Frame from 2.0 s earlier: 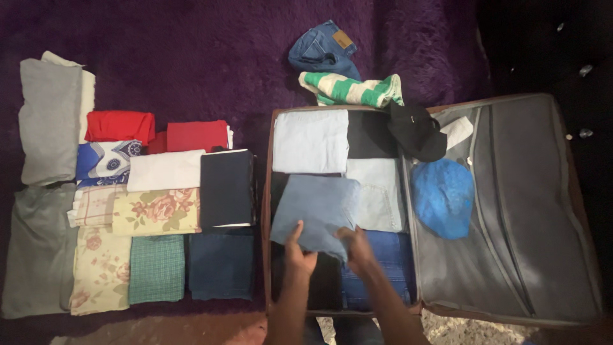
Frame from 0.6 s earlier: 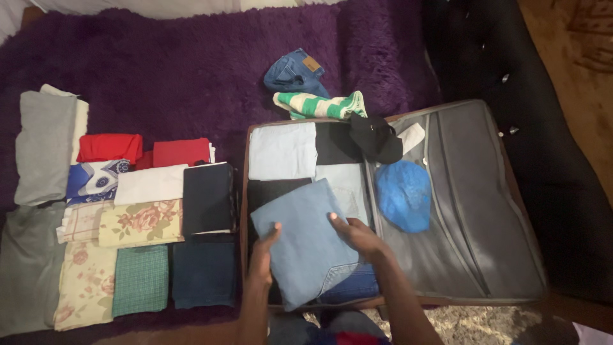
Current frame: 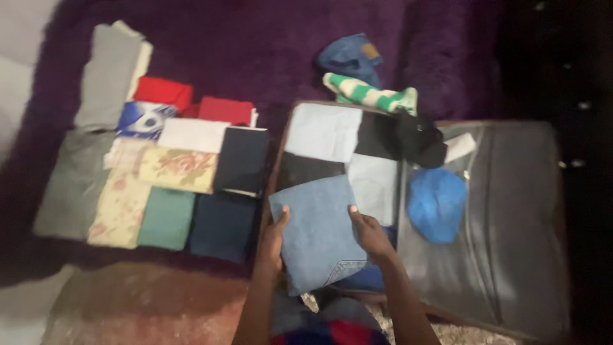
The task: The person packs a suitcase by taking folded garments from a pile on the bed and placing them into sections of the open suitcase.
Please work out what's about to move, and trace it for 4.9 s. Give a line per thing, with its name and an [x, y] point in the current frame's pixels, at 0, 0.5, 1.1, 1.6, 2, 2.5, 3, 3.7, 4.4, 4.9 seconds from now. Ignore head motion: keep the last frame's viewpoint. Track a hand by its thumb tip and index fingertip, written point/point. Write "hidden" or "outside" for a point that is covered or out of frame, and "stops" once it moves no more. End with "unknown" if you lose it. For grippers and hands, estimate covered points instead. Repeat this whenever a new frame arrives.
folded faded blue jeans: [319, 233] [299, 242] [205, 263] [214, 233] [216, 221] [204, 214] [208, 213] [208, 218] stops
left hand: [286, 210]/[293, 208] [264, 233]/[272, 227] [164, 274]/[190, 263] [192, 251]/[202, 244] [197, 235]/[203, 230] [183, 217]/[171, 206] [194, 209]/[186, 194] [189, 241]/[184, 223] [247, 215]/[272, 223] [328, 199]/[323, 195]
right hand: [353, 210]/[345, 224] [334, 218]/[329, 228] [260, 249]/[244, 255] [241, 218]/[250, 224] [241, 209]/[252, 208] [202, 233]/[228, 209] [202, 227]/[227, 203] [196, 242]/[216, 224] [291, 231]/[307, 222] [357, 230]/[362, 226]

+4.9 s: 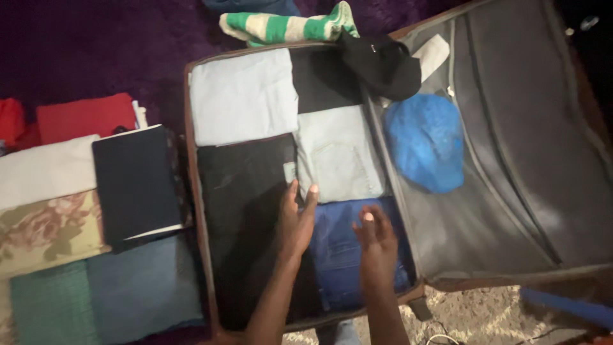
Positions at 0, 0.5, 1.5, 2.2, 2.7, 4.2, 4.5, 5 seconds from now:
folded pale grey jeans: [341, 154] [341, 151] [353, 127] [332, 152] [341, 150] [345, 155] [345, 154] [343, 189]
left hand: [311, 189]/[298, 183] [329, 170]/[293, 166] [319, 133]/[325, 130] [315, 168]/[309, 171] [329, 167]/[309, 177] [328, 143]/[322, 165] [331, 156]/[317, 178] [327, 177]/[324, 185]
right hand: [369, 217]/[369, 206] [382, 198]/[377, 193] [407, 169]/[372, 171] [377, 187]/[364, 191] [370, 188]/[376, 185] [378, 196]/[346, 200] [360, 171]/[347, 172] [356, 214]/[344, 211]

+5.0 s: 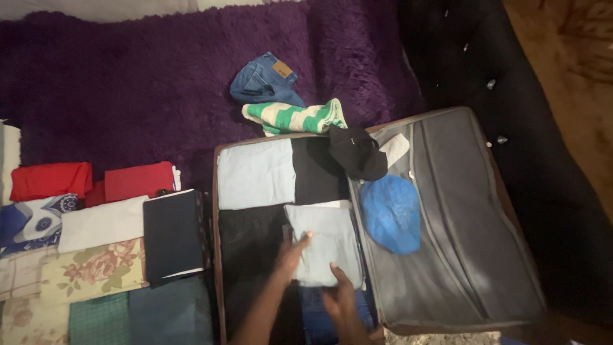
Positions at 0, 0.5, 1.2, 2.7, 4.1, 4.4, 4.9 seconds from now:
folded pale grey jeans: [325, 244] [318, 273] [332, 289] [330, 303] outside outside outside
left hand: [311, 235]/[311, 240] [288, 255]/[293, 255] [298, 278]/[296, 274] [293, 263]/[299, 260] outside outside outside
right hand: [334, 266]/[326, 261] [360, 280]/[342, 284] [365, 280]/[354, 274] [368, 286]/[362, 278] outside outside outside

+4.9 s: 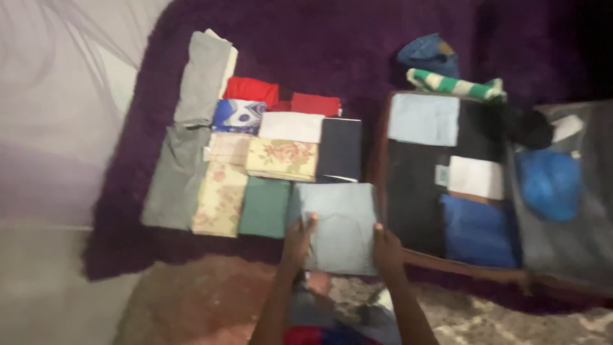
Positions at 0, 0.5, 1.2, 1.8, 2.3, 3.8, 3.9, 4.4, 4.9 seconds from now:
folded pale grey jeans: [335, 228] [320, 224] [318, 207] [312, 197] [316, 201] [300, 209] stops
left hand: [310, 216]/[311, 223] [309, 192]/[310, 187] [289, 177]/[278, 173] [285, 170]/[282, 157] [300, 180]/[299, 166] [314, 213]/[333, 205] [328, 220]/[346, 214] [381, 255]/[397, 252] [415, 245]/[431, 242]
right hand: [379, 227]/[377, 234] [323, 244]/[318, 246] [291, 238]/[304, 230] [299, 189]/[314, 175] [304, 185]/[315, 172] [431, 260]/[405, 227] [447, 274]/[420, 238] [524, 320]/[493, 278] [551, 333]/[523, 291]

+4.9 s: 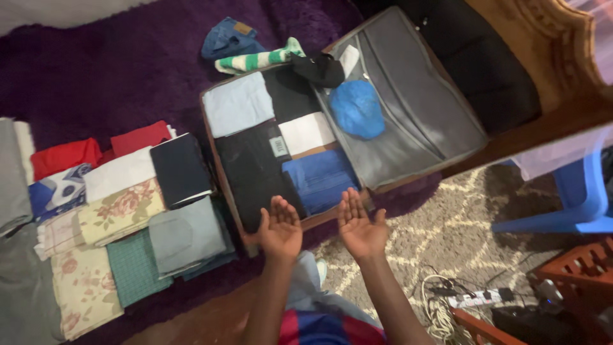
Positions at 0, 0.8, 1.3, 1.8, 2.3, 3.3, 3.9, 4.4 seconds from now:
folded bright blue jeans: [321, 180] [321, 180] [321, 180] [321, 180] [321, 180] [329, 176] [323, 153] [321, 154]
left hand: [262, 208]/[273, 199] [269, 142]/[280, 135] [265, 141]/[274, 132] [280, 129]/[283, 130] [315, 157]/[298, 145] [307, 179]/[300, 168] [299, 152]/[288, 152] [301, 159]/[295, 156]
right hand: [385, 210]/[355, 193] [377, 143]/[348, 131] [377, 115]/[347, 111] [379, 92]/[350, 94] [360, 93]/[336, 103] [344, 155]/[340, 144] [341, 136]/[342, 130] [336, 116]/[339, 117]

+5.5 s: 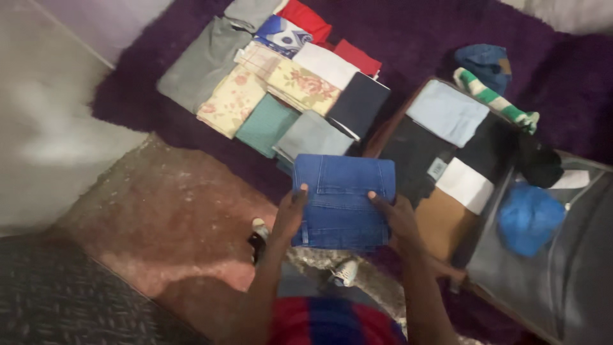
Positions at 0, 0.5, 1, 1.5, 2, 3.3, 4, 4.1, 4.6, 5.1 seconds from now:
folded bright blue jeans: [343, 202] [250, 165] [212, 133] [205, 85] [208, 82] [256, 96] [257, 99] [257, 99] [254, 87] [257, 89]
left hand: [305, 188]/[312, 196] [214, 154]/[221, 160] [177, 127]/[190, 139] [177, 77]/[183, 93] [183, 64]/[187, 79] [271, 85]/[282, 79] [246, 80]/[244, 64] [247, 82]/[245, 66] [252, 94]/[253, 71] [252, 92]/[254, 75]
right hand: [372, 196]/[370, 195] [277, 153]/[289, 162] [242, 118]/[251, 128] [242, 72]/[248, 90] [243, 89]/[247, 100] [247, 118]/[251, 118] [252, 129]/[251, 137] [250, 129]/[249, 137] [257, 92]/[271, 86] [255, 92]/[272, 90]

